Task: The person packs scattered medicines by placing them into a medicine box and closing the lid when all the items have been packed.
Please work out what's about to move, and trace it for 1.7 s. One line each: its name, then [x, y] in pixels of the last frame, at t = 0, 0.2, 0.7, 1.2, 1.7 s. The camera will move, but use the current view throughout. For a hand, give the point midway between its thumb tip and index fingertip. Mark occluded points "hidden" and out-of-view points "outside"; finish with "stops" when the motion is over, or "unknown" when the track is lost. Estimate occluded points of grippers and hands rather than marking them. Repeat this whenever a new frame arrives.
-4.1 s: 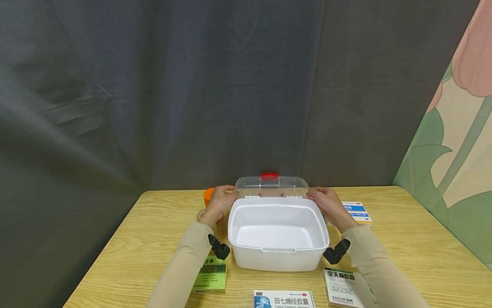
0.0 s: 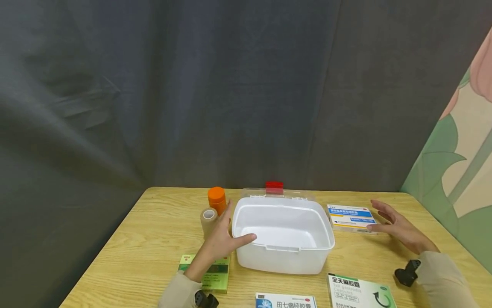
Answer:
right hand: [376, 212] [375, 213] [368, 214] [364, 216] [362, 218]

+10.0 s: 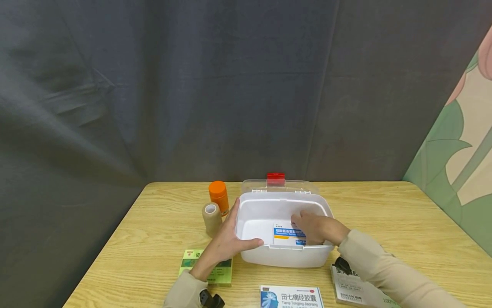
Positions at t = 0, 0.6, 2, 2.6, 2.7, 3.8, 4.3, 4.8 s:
right hand: [305, 236] [303, 236] [305, 203] [330, 201] [333, 201] [367, 214] [373, 223] [374, 231]

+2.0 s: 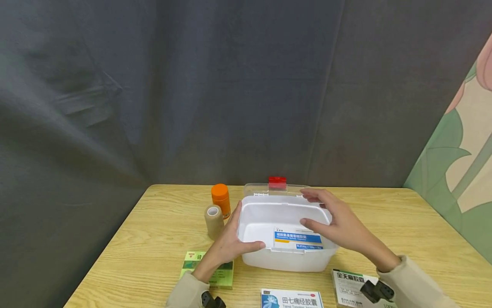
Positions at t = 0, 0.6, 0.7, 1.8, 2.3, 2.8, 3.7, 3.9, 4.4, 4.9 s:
right hand: [307, 206] [332, 205] [335, 204] [368, 218] [374, 227] [375, 235] [371, 259] [369, 264] [367, 273] [365, 284]

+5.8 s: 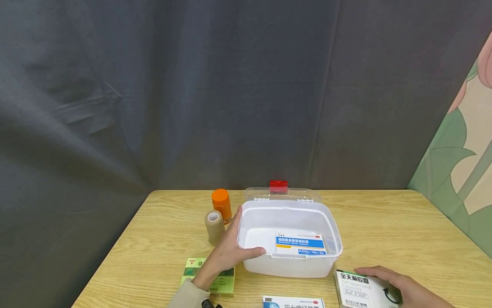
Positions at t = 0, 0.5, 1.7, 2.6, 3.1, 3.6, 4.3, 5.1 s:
white and green medicine carton with black arrow: [371, 292] [375, 288] [387, 265] [385, 245] [374, 235] [360, 230] [348, 225] [323, 220]
right hand: [371, 290] [375, 284] [388, 264] [385, 247] [375, 240] [360, 232] [349, 228] [326, 223]

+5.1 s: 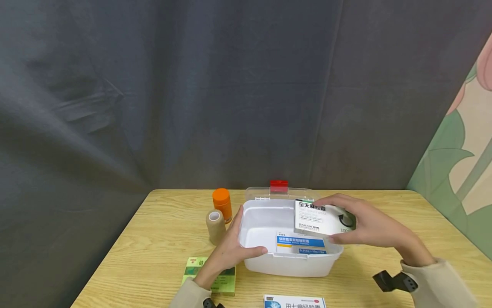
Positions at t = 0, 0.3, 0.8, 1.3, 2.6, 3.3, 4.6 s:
white and green medicine carton with black arrow: [324, 220] [317, 222] [309, 220] [304, 220] [295, 227] [294, 233] [301, 242]
right hand: [327, 222] [320, 224] [311, 222] [305, 221] [297, 227] [296, 233] [304, 243]

